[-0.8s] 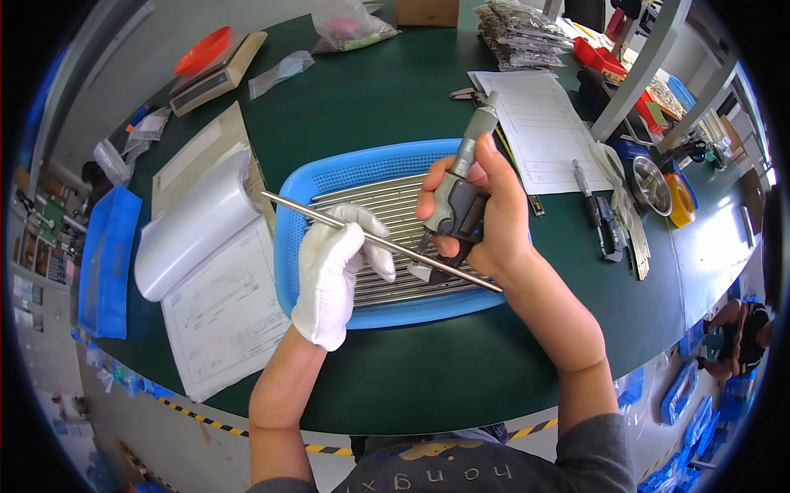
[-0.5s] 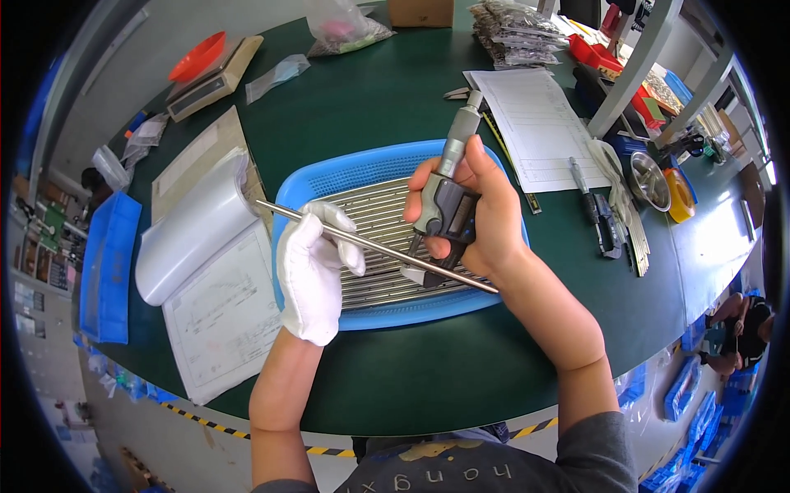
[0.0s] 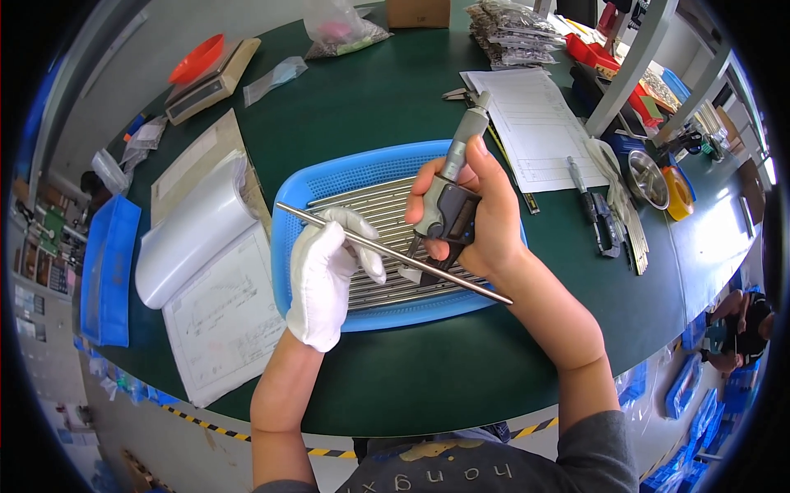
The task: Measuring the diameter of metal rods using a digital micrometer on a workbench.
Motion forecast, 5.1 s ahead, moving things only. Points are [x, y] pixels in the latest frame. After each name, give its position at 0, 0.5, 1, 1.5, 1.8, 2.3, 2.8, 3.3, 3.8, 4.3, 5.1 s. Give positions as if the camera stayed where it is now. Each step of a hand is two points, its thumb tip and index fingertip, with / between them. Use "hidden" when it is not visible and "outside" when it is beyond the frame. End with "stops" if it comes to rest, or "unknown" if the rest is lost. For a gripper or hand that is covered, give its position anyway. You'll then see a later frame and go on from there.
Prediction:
thin steel rod: [394, 254] [377, 236] [294, 224] [352, 265] [376, 269] [387, 278] [385, 278] [385, 279] [384, 277] [373, 277] [360, 268]
grey digital micrometer: [448, 206] [443, 194] [457, 179] [441, 208] [441, 218] [435, 226] stops
left hand: [335, 220]/[369, 234] [373, 231]/[382, 230] [282, 215]/[307, 218] [353, 267]/[359, 260] [381, 277]/[380, 275] [398, 284]/[389, 285] [398, 281]/[391, 284] [392, 281]/[386, 283] [391, 283]/[386, 282] [385, 280]/[378, 283] [372, 272]/[365, 275]
right hand: [480, 132]/[420, 187] [479, 137]/[417, 171] [495, 141]/[436, 148] [468, 136]/[415, 185] [458, 147]/[407, 203] [447, 152]/[401, 215] [448, 152]/[397, 215] [444, 151]/[392, 215] [436, 156]/[394, 221] [441, 151]/[391, 213] [449, 148]/[395, 212]

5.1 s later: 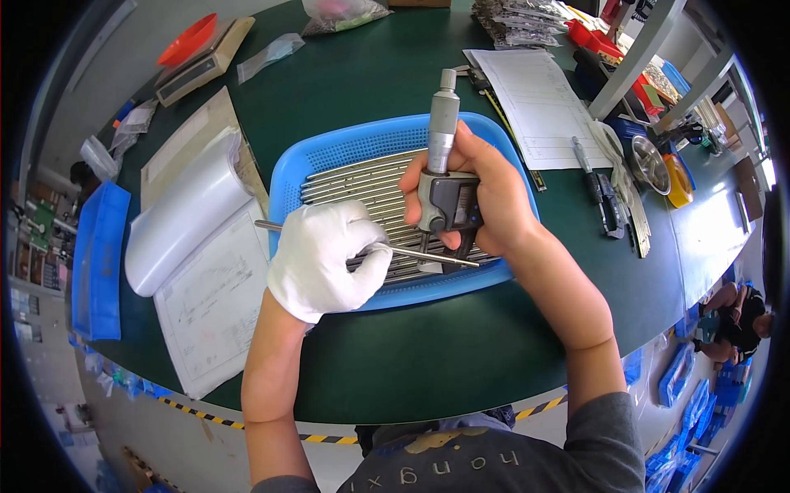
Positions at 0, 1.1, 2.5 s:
thin steel rod: [367, 244] [358, 242] [347, 237]
left hand: [380, 248]/[373, 251] [367, 244]/[362, 243] [356, 236]/[353, 236]

